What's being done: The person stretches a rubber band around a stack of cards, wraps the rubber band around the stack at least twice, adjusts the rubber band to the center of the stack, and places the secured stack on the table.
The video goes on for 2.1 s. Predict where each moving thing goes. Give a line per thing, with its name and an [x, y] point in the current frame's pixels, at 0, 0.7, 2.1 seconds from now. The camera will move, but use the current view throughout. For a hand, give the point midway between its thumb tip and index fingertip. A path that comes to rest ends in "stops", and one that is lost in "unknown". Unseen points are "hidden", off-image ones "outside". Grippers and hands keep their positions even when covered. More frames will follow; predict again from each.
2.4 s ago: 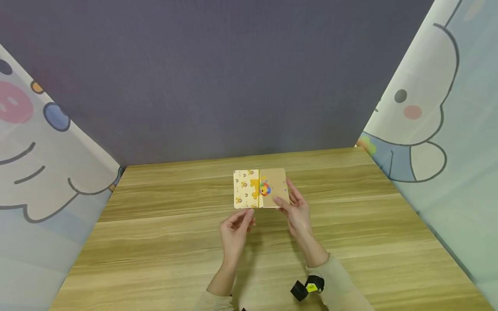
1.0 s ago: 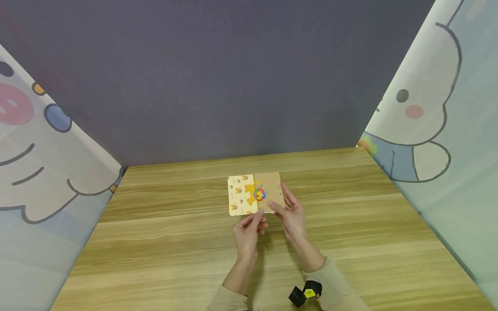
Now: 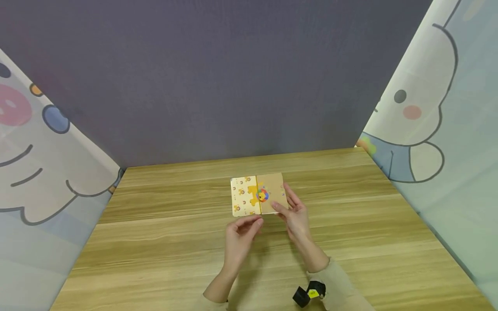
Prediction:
left hand: [261, 224] [237, 207] [240, 197]

